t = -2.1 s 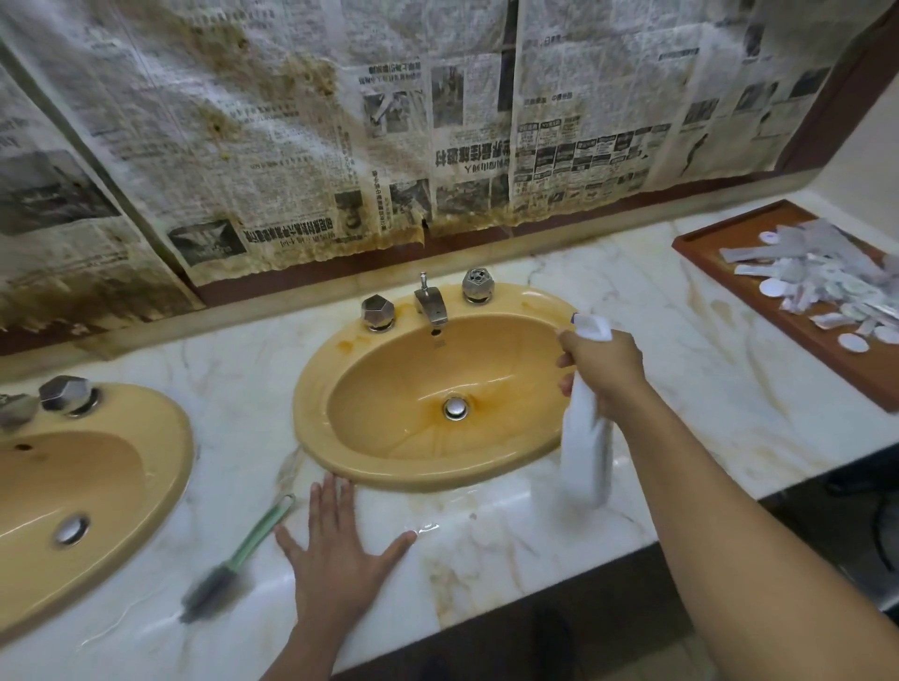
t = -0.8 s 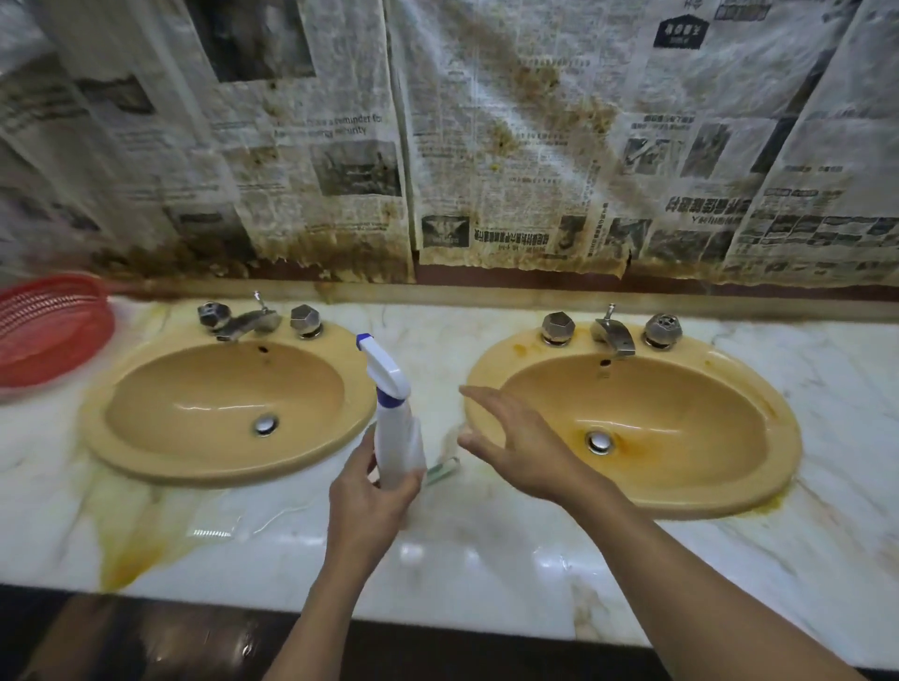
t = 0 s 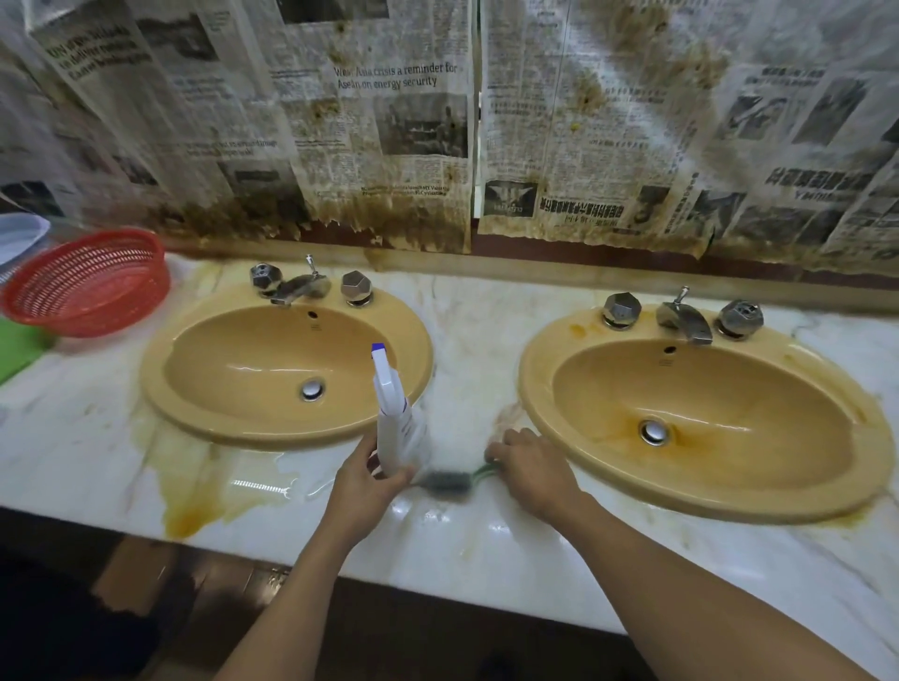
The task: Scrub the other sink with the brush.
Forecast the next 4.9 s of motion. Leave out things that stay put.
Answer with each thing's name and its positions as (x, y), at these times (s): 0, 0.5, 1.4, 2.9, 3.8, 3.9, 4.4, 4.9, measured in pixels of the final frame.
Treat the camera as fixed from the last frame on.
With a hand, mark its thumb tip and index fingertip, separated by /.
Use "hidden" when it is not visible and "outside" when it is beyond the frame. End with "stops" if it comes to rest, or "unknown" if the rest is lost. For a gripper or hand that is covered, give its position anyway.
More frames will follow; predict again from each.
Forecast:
light green scrub brush: (472, 476) (557, 440) (794, 458) (731, 450) (675, 435) (678, 439) (703, 426) (703, 436)
left hand: (412, 472)/(399, 427) (446, 495)/(439, 510) (611, 464)/(532, 415) (611, 475)/(536, 424) stops
right hand: (508, 462)/(490, 456) (579, 446)/(569, 432) (792, 459)/(776, 453) (731, 450)/(719, 452) (677, 439)/(663, 440) (683, 441)/(669, 446) (707, 427)/(695, 427) (711, 434)/(699, 436)

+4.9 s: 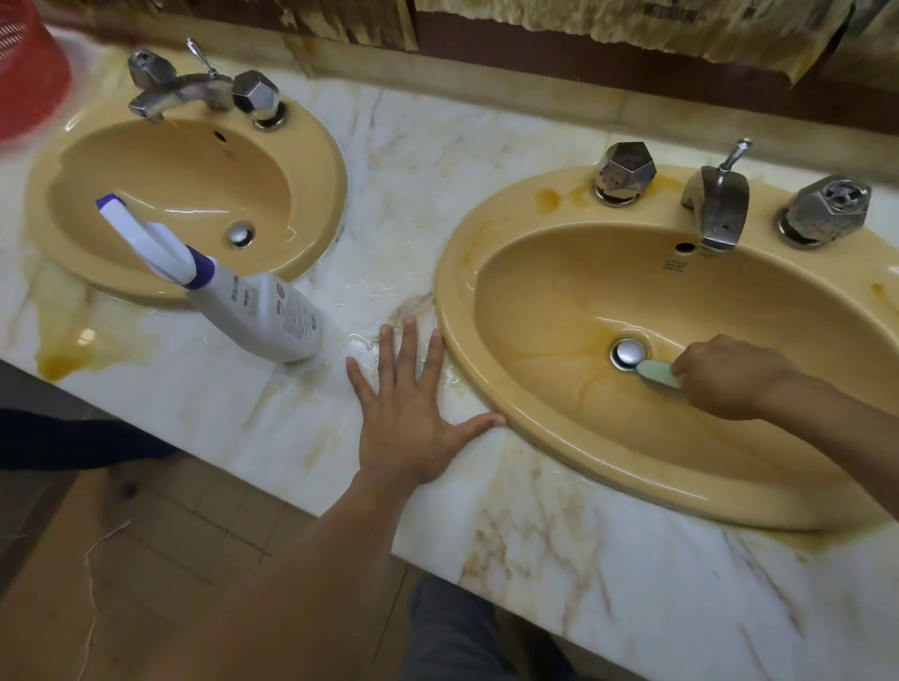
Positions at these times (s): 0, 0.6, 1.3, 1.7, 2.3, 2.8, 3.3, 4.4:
light green scrub brush: (677, 378) (700, 398) (671, 434) (685, 437) (767, 447) (708, 402) (854, 422) (685, 430)
right hand: (693, 376)/(680, 374) (704, 396)/(684, 389) (690, 432)/(668, 435) (696, 436)/(678, 436) (767, 450)/(765, 448) (709, 409)/(699, 403) (845, 426)/(862, 431) (703, 430)/(708, 439)

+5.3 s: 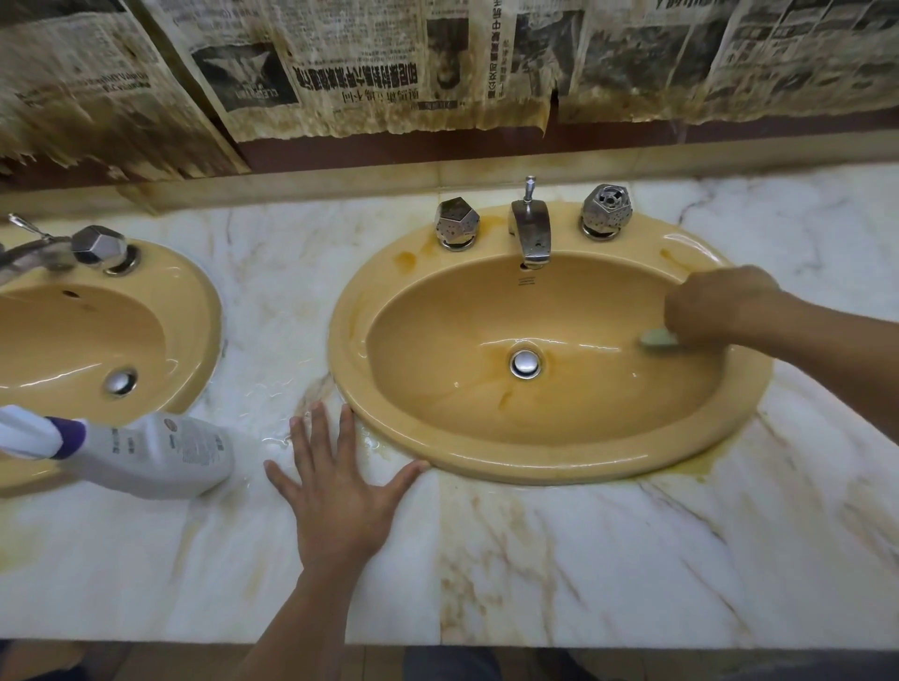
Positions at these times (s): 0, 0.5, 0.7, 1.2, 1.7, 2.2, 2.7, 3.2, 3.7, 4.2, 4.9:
light green scrub brush: (671, 336) (615, 335) (580, 374) (654, 380) (659, 345) (704, 335) (649, 298) (585, 288) (590, 281) (594, 312) (582, 293)
right hand: (655, 340)/(690, 334) (629, 339)/(615, 333) (586, 377)/(572, 371) (655, 375)/(663, 381) (661, 346)/(654, 341) (714, 322)/(729, 332) (655, 296)/(646, 291) (599, 299)/(581, 277) (609, 300)/(598, 275) (608, 319)/(587, 302) (593, 290)/(582, 284)

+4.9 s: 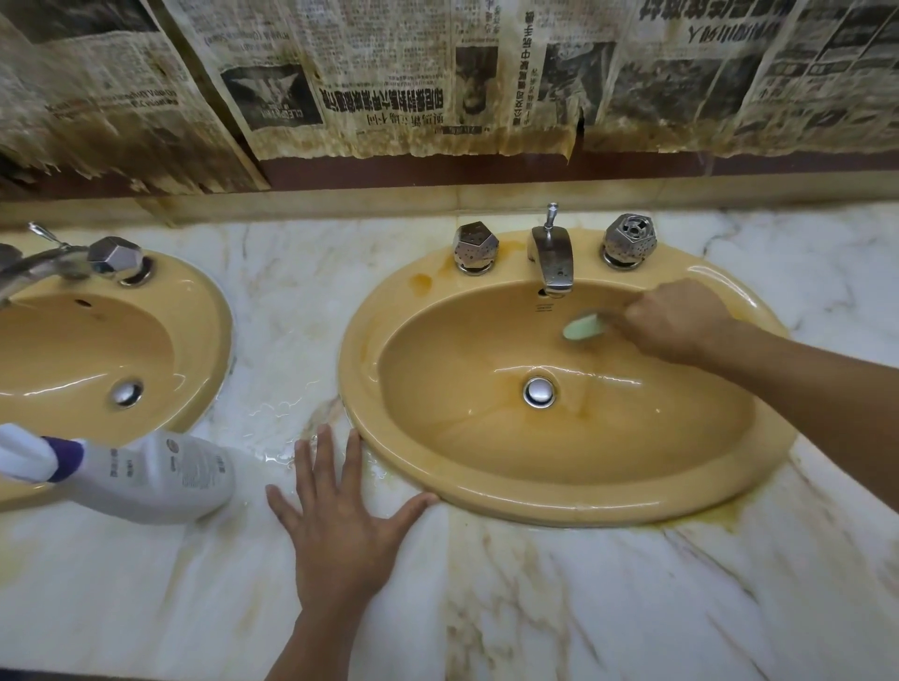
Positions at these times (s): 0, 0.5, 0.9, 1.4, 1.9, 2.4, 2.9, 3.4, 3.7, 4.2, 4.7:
light green scrub brush: (603, 323) (690, 376) (729, 371) (651, 454) (576, 413) (656, 428) (562, 456) (556, 454) (564, 411) (653, 443) (589, 407)
left hand: (428, 491)/(354, 430) (427, 491)/(353, 431) (428, 493)/(352, 432) (428, 491)/(352, 431) (427, 491)/(353, 431) (429, 491)/(354, 431) (428, 490)/(354, 431) (429, 491)/(355, 430) (427, 492)/(354, 434) (426, 490)/(354, 433) (470, 421)/(460, 436)
right hand: (615, 321)/(603, 314) (705, 373)/(703, 375) (717, 364)/(749, 372) (651, 445)/(664, 463) (581, 411)/(572, 414) (653, 420)/(663, 436) (569, 439)/(565, 455) (568, 436)/(563, 453) (570, 407)/(584, 421) (652, 434)/(652, 445) (623, 460)/(604, 429)

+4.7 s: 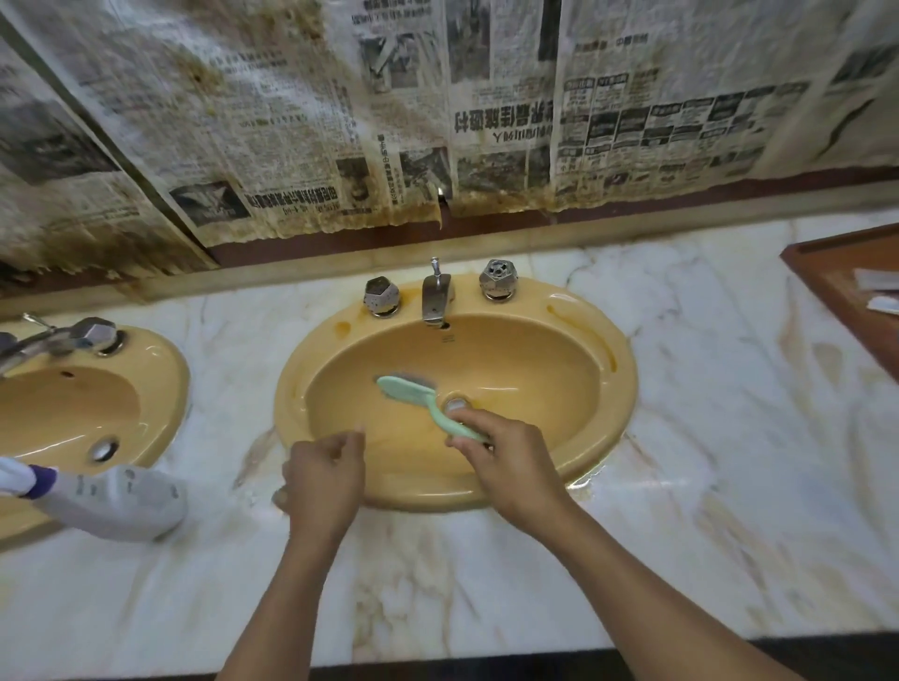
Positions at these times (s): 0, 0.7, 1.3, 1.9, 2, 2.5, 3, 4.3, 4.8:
light green scrub brush: (431, 404) (377, 396) (411, 434) (415, 433) (396, 397) (358, 405) (354, 440) (367, 437) (410, 443)
left hand: (355, 427)/(358, 443) (365, 398)/(369, 418) (404, 432)/(405, 438) (414, 431)/(411, 433) (396, 398)/(389, 403) (354, 398)/(344, 397) (352, 438)/(339, 431) (364, 432)/(357, 437) (405, 443)/(404, 444)
right hand: (458, 441)/(445, 419) (676, 370)/(692, 349) (682, 399)/(713, 368) (684, 399)/(715, 371) stops

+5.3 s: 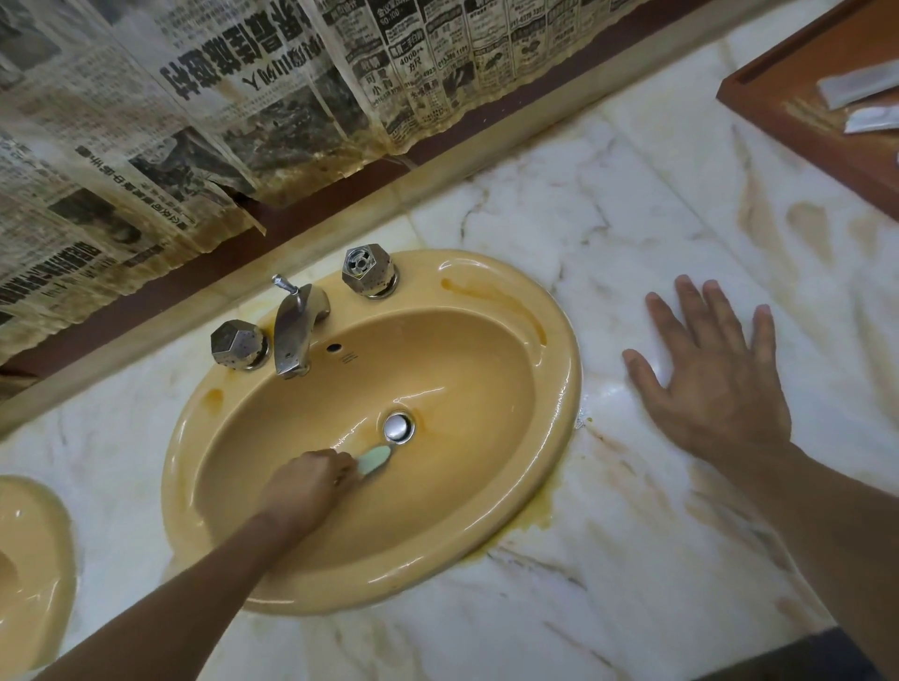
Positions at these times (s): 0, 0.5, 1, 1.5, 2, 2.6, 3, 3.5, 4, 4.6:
light green scrub brush: (360, 468) (364, 476) (282, 422) (285, 446) (254, 529) (261, 391) (282, 389) (316, 377) (324, 371) (347, 405)
left hand: (356, 473)/(347, 478) (360, 476)/(346, 492) (252, 451)/(254, 441) (273, 457)/(266, 468) (257, 526)/(237, 530) (226, 409)/(240, 387) (240, 408)/(263, 385) (305, 387)/(301, 369) (316, 381)/(311, 366) (344, 402)/(336, 402)

